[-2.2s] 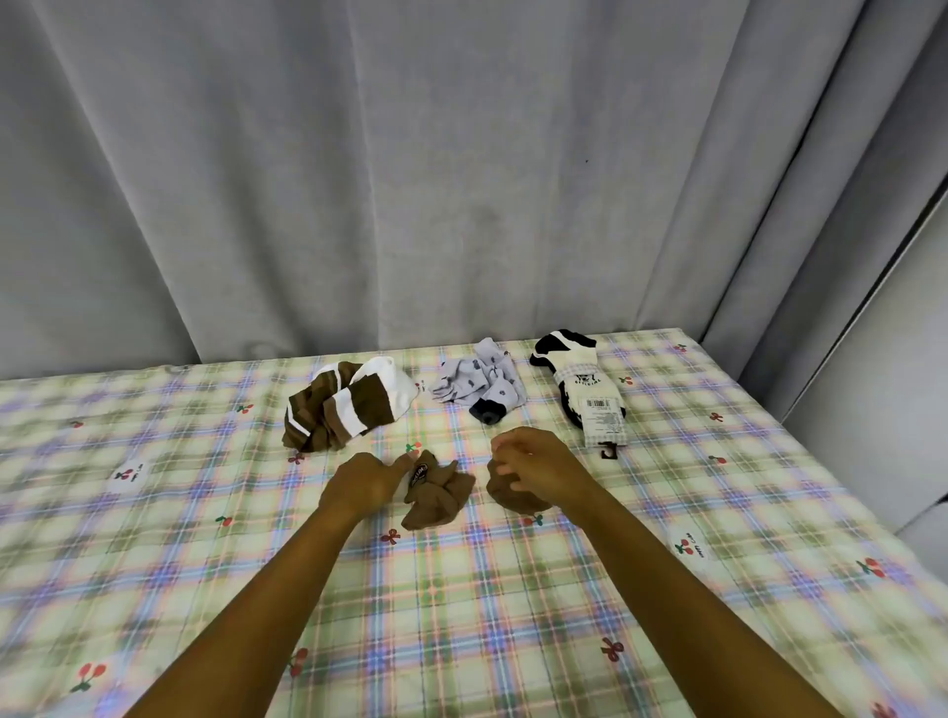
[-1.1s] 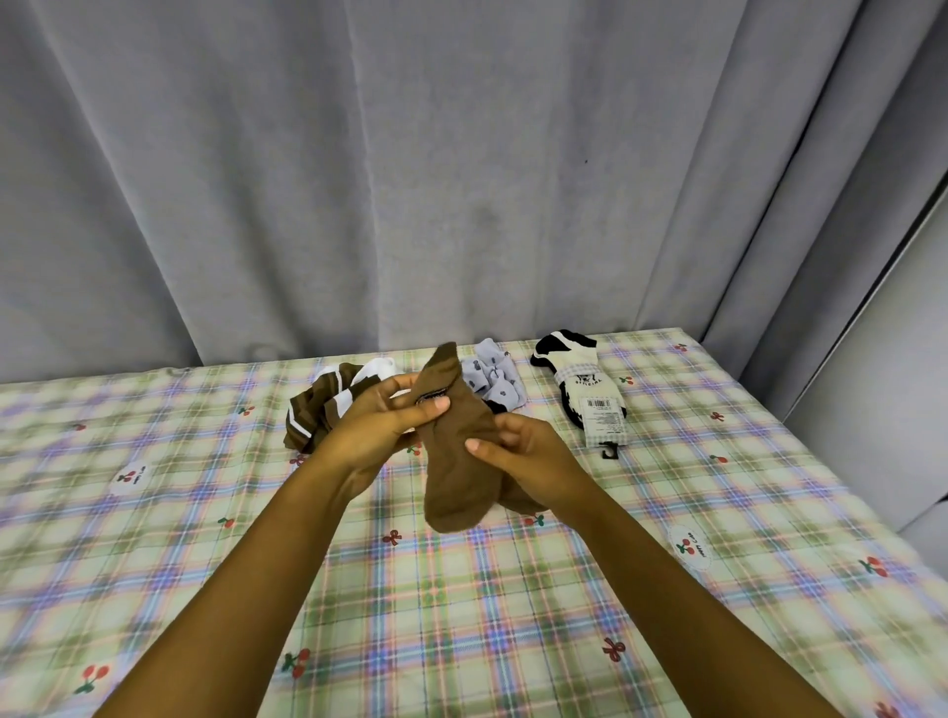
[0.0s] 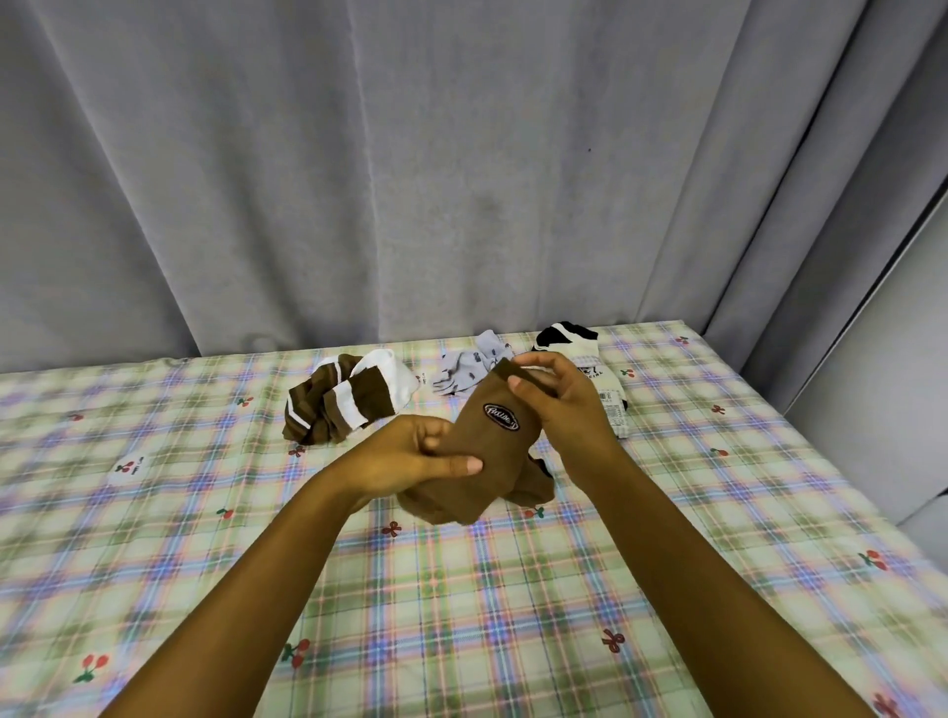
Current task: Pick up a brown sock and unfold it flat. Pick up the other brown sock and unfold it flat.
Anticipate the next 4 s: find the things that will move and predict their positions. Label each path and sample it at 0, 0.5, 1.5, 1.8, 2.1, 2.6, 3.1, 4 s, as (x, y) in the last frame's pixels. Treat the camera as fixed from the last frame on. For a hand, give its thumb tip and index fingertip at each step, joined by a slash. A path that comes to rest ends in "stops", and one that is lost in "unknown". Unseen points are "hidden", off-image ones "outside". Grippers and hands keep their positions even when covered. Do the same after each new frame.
brown sock with oval logo: (476, 456) (469, 447) (492, 570) stops
brown sock with oval logo: (532, 484) (532, 484) (532, 484) (511, 478) (495, 459) (489, 455) (466, 431) (466, 429)
left hand: (479, 459)/(480, 447) (401, 420)/(417, 426) (404, 507)/(389, 508) (424, 466)/(419, 471) (451, 443)/(449, 451) (460, 415)/(469, 419) (386, 381)/(404, 377) (357, 419)/(371, 412)
right hand: (510, 376)/(511, 358) (574, 402)/(570, 378) (557, 483)/(567, 466) (506, 472)/(528, 436) (496, 454)/(504, 424) (492, 461)/(499, 405) (532, 440)/(525, 405) (575, 409)/(573, 392)

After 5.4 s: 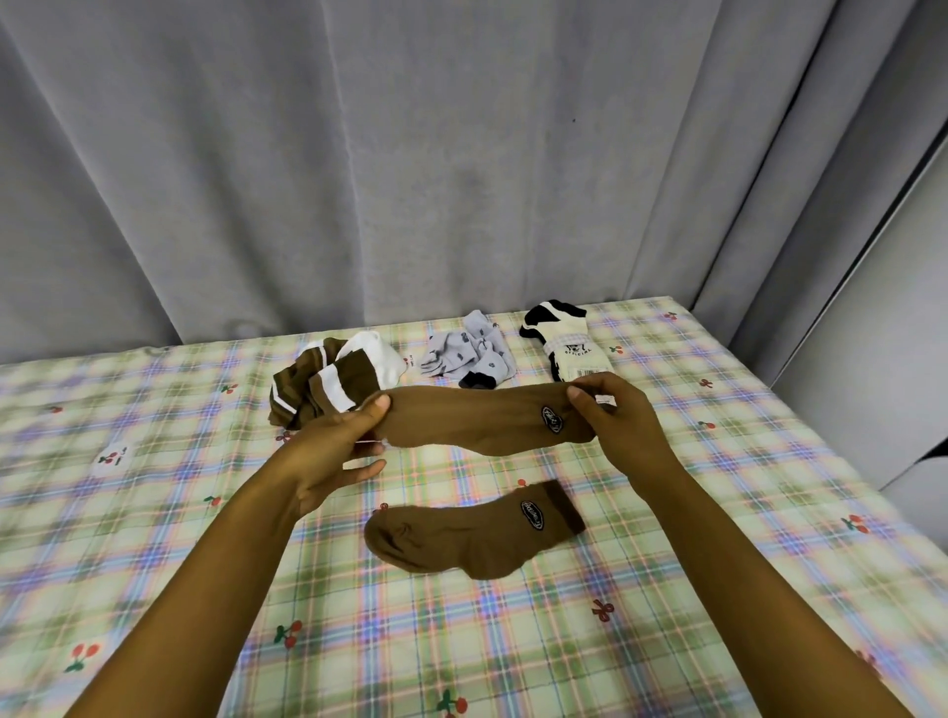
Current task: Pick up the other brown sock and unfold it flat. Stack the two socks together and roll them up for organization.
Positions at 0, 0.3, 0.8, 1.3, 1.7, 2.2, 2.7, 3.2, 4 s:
brown sock with oval logo: (477, 536) (477, 536) (477, 536) (477, 536) (482, 551) (470, 479) (466, 440) (478, 425) (491, 418)
brown sock with oval logo: (477, 419) (475, 433) (472, 529) (470, 533) (471, 512) (461, 445) (478, 418) (481, 411) (486, 424)
left hand: (390, 399)/(399, 408) (381, 403)/(390, 405) (392, 496)/(380, 519) (404, 513)/(385, 509) (401, 484)/(390, 501) (408, 430)/(388, 405) (482, 373)/(474, 395) (466, 394)/(483, 394) (446, 404)/(467, 413)
right hand: (572, 385)/(566, 384) (567, 392)/(562, 395) (539, 468)/(543, 464) (536, 482)/(556, 476) (535, 474)/(555, 473) (504, 391)/(504, 384) (520, 350)/(473, 378) (485, 401)/(475, 383) (511, 387)/(472, 391)

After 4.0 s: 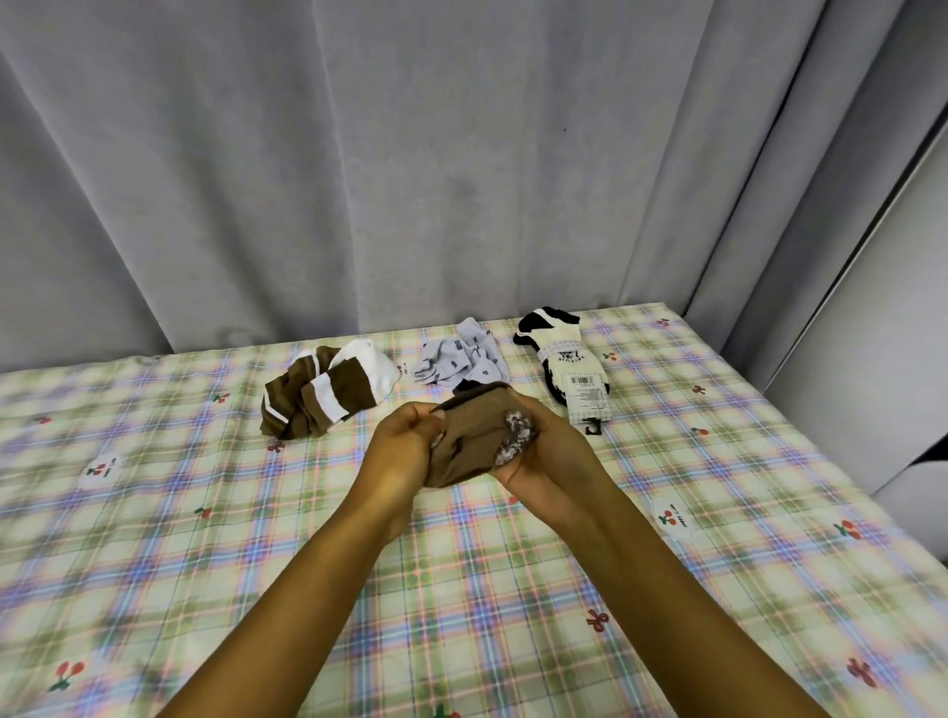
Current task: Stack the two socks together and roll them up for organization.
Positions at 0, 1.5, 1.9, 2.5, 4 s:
brown sock with oval logo: (476, 438) (492, 424) (508, 419) (495, 414) (478, 473)
brown sock with oval logo: (478, 434) (486, 429) (499, 423) (492, 417) (478, 477)
left hand: (439, 414)/(460, 423) (445, 401)/(467, 397) (443, 411)/(478, 402) (427, 378)/(447, 385) (441, 477)/(429, 465)
right hand: (504, 396)/(465, 401) (504, 407)/(464, 408) (495, 415)/(480, 406) (526, 389)/(509, 381) (487, 464)/(515, 438)

